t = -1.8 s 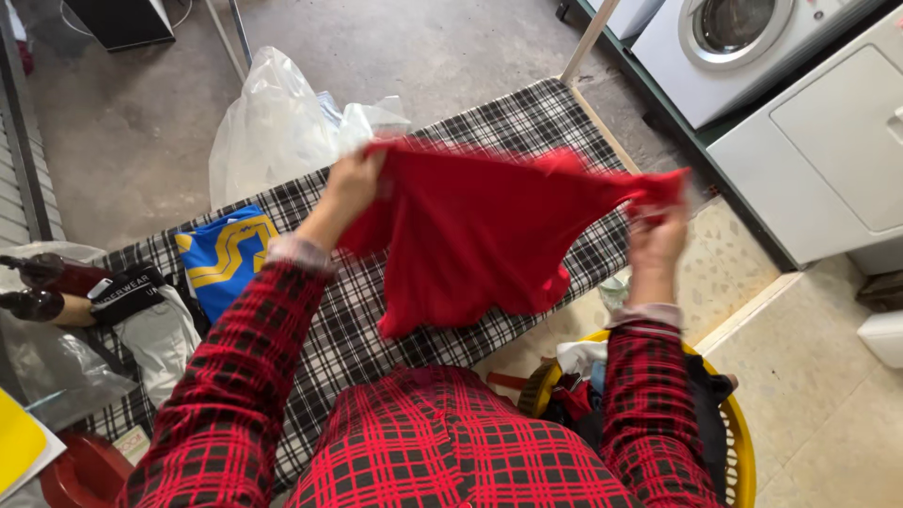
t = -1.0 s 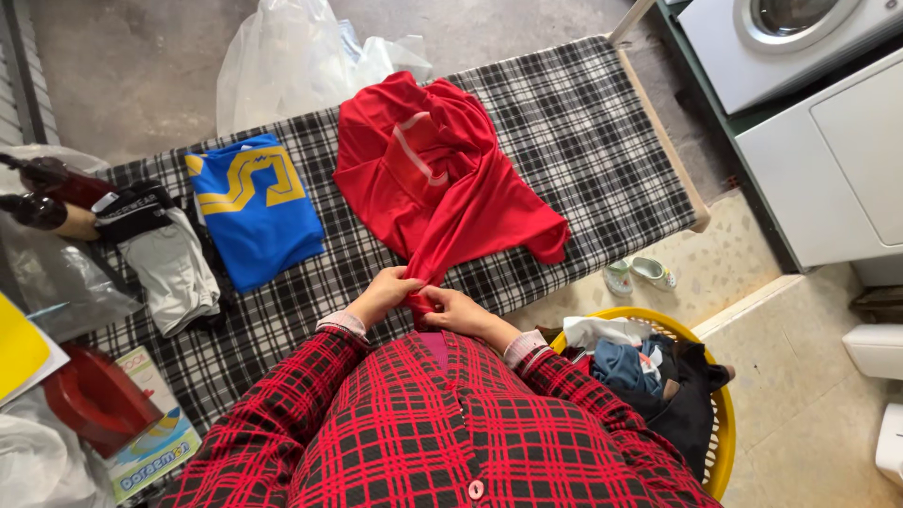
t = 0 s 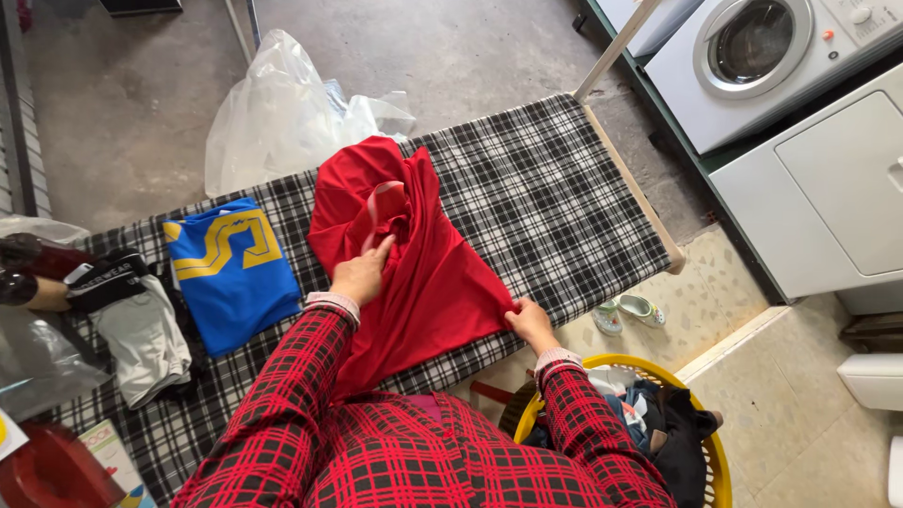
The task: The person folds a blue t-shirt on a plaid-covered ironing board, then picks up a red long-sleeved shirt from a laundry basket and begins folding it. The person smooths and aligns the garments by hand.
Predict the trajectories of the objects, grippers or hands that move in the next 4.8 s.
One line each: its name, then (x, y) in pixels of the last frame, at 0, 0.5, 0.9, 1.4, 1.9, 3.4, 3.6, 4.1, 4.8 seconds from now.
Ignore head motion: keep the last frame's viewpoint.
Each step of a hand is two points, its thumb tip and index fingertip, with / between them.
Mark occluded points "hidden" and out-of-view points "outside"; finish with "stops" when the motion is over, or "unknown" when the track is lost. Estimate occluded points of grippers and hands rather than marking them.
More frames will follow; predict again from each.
red shirt: (406, 275) (432, 220) (433, 215) (439, 237) (437, 239) (425, 252) (428, 248) (421, 259) (438, 244)
left hand: (375, 267)/(387, 235) (296, 218)/(302, 218) (312, 241)/(317, 242) (325, 296)/(327, 297) (334, 342)/(328, 346) (337, 250)/(329, 244) (343, 187)/(318, 175) (332, 172)/(329, 173) (387, 269)/(386, 268)
right hand: (506, 312)/(515, 304) (623, 226)/(646, 222) (472, 297)/(483, 282) (523, 327)/(539, 315) (549, 340)/(554, 339) (536, 323)/(534, 296) (534, 321)/(542, 294) (543, 313)/(539, 304) (441, 298)/(442, 287)

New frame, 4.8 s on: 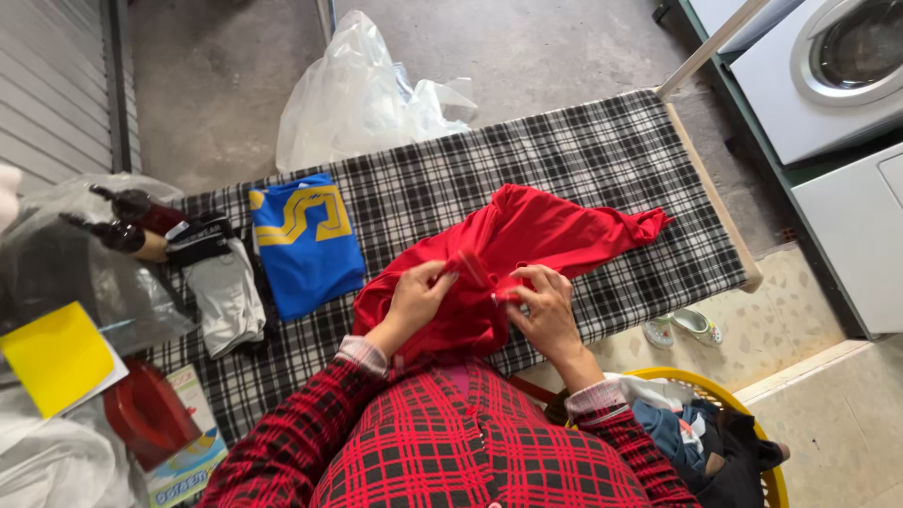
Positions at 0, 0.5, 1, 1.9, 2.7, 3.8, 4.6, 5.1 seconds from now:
red shirt: (508, 251) (490, 258) (488, 237) (492, 241) (482, 274) (492, 283) (410, 310) (408, 284)
left hand: (454, 271)/(451, 270) (475, 263)/(479, 253) (392, 287)/(394, 278) (432, 332)/(425, 293) (349, 347)/(353, 340) (369, 334)/(377, 317) (279, 378)/(288, 366) (254, 365)/(256, 353)
right hand: (507, 306)/(510, 295) (500, 285)/(491, 274) (575, 201)/(562, 191) (584, 213)/(578, 203) (551, 241)/(543, 231) (472, 303)/(468, 286) (489, 245)/(481, 239) (587, 193)/(582, 184)

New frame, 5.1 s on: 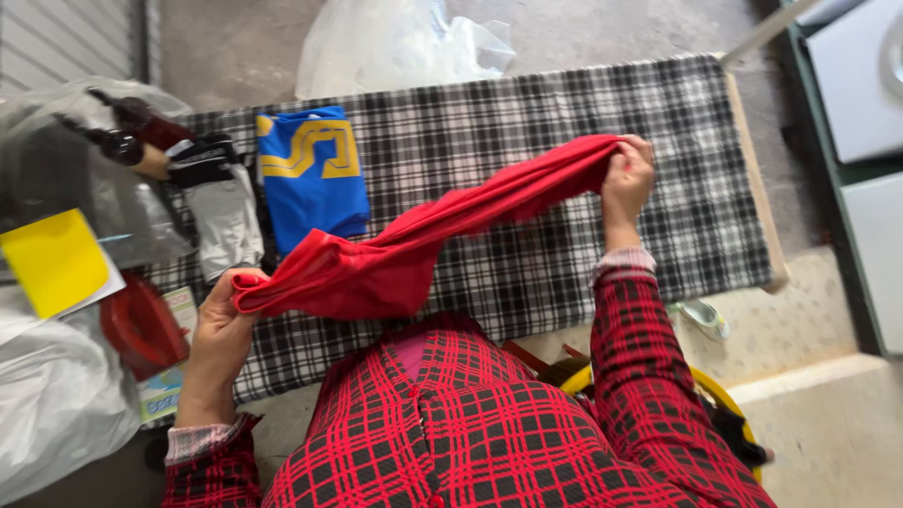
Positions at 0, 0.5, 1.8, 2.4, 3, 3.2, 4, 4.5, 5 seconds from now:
red shirt: (423, 233) (481, 238) (483, 260) (477, 256) (472, 256) (475, 261) (475, 258) (477, 258) (495, 263)
left hand: (264, 294)/(266, 283) (322, 298)/(330, 289) (301, 305)/(303, 295) (309, 303)/(311, 294) (312, 302)/(315, 295) (311, 303)/(314, 292) (304, 296)/(307, 289) (305, 298)/(307, 290) (296, 288)/(301, 279)
right hand: (621, 158)/(616, 147) (618, 279)/(619, 273) (599, 210)/(607, 201) (593, 281)/(599, 278) (576, 273)/(582, 273) (595, 245)/(610, 237) (580, 293)/(585, 278) (599, 282)/(610, 281) (648, 205)/(652, 197)

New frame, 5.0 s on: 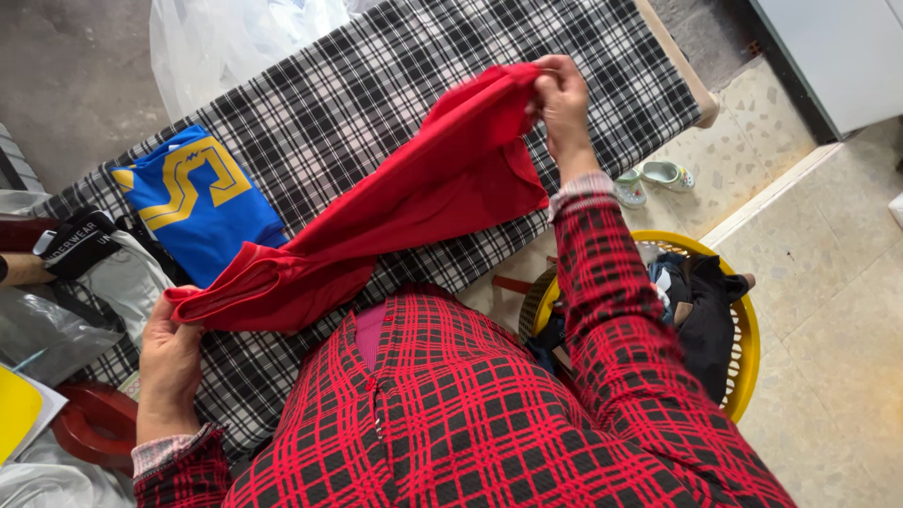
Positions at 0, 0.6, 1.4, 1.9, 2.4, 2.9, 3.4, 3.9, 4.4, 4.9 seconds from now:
red shirt: (395, 205) (391, 202) (367, 202) (343, 164) (365, 84) (409, 144) (415, 163) (410, 166) (402, 162) (394, 162)
left hand: (198, 303)/(201, 293) (219, 312)/(220, 303) (163, 273)/(161, 279) (98, 88)/(102, 72) (226, 177)/(224, 164) (281, 270)/(292, 254) (305, 292)/(317, 280) (283, 192)/(245, 182) (275, 213)/(269, 234) (235, 105)/(229, 63)
right hand: (536, 86)/(537, 77) (531, 196)/(522, 192) (562, 160)/(564, 157) (591, 72)/(594, 65) (578, 97)/(583, 92) (585, 179)/(583, 179) (577, 183)/(575, 183) (571, 197)/(573, 188) (566, 179)/(574, 175) (533, 80)/(539, 51)

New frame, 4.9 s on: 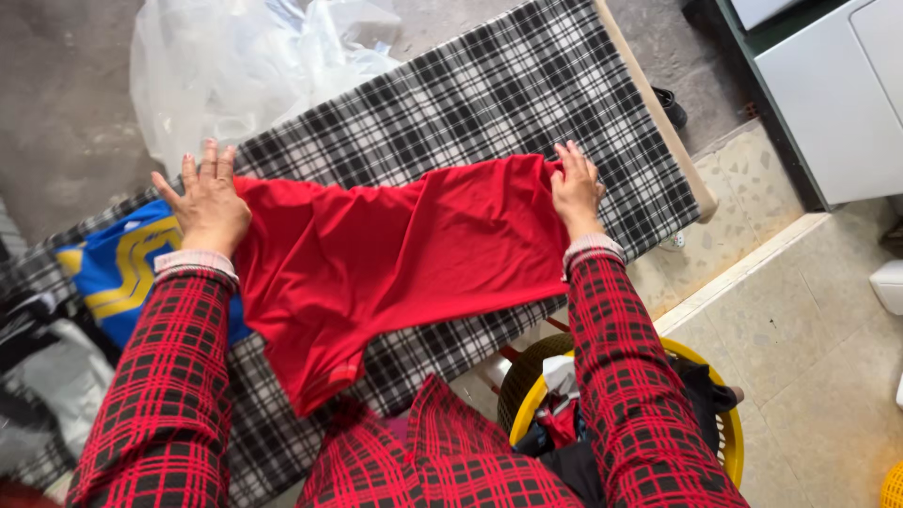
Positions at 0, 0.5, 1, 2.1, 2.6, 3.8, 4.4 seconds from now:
red shirt: (402, 254) (416, 229) (417, 227) (408, 234) (392, 247) (396, 251) (404, 254)
left hand: (233, 190)/(229, 149) (234, 181)/(244, 171) (229, 172)/(238, 163) (327, 372)/(318, 365) (341, 391)/(299, 364) (340, 369)/(332, 377) (320, 398)/(327, 396)
right hand: (553, 172)/(561, 143) (602, 165)/(603, 161) (584, 151)/(590, 153) (602, 263)/(604, 265) (508, 314)/(512, 305) (376, 347)/(394, 331) (507, 313)/(512, 297)

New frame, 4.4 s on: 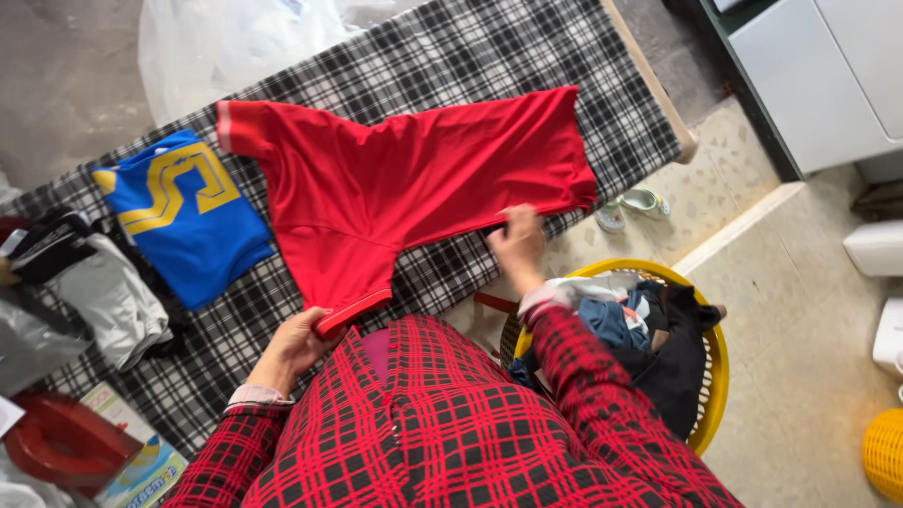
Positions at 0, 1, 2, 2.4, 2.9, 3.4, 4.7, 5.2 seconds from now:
red shirt: (402, 176) (385, 221) (405, 177) (413, 186) (420, 173) (385, 165) (379, 175) (382, 176)
left hand: (325, 311)/(331, 311) (86, 207)/(92, 185) (286, 277)/(288, 274) (317, 293)/(319, 297) (282, 123)/(246, 125) (212, 101)/(203, 103) (299, 285)/(283, 290) (299, 288)/(286, 292)
right hand: (498, 231)/(503, 215) (649, 115)/(647, 110) (580, 227)/(578, 221) (586, 230)/(587, 225) (585, 224)/(587, 218) (576, 234)/(576, 225) (564, 236)/(565, 226) (562, 240)/(570, 221)

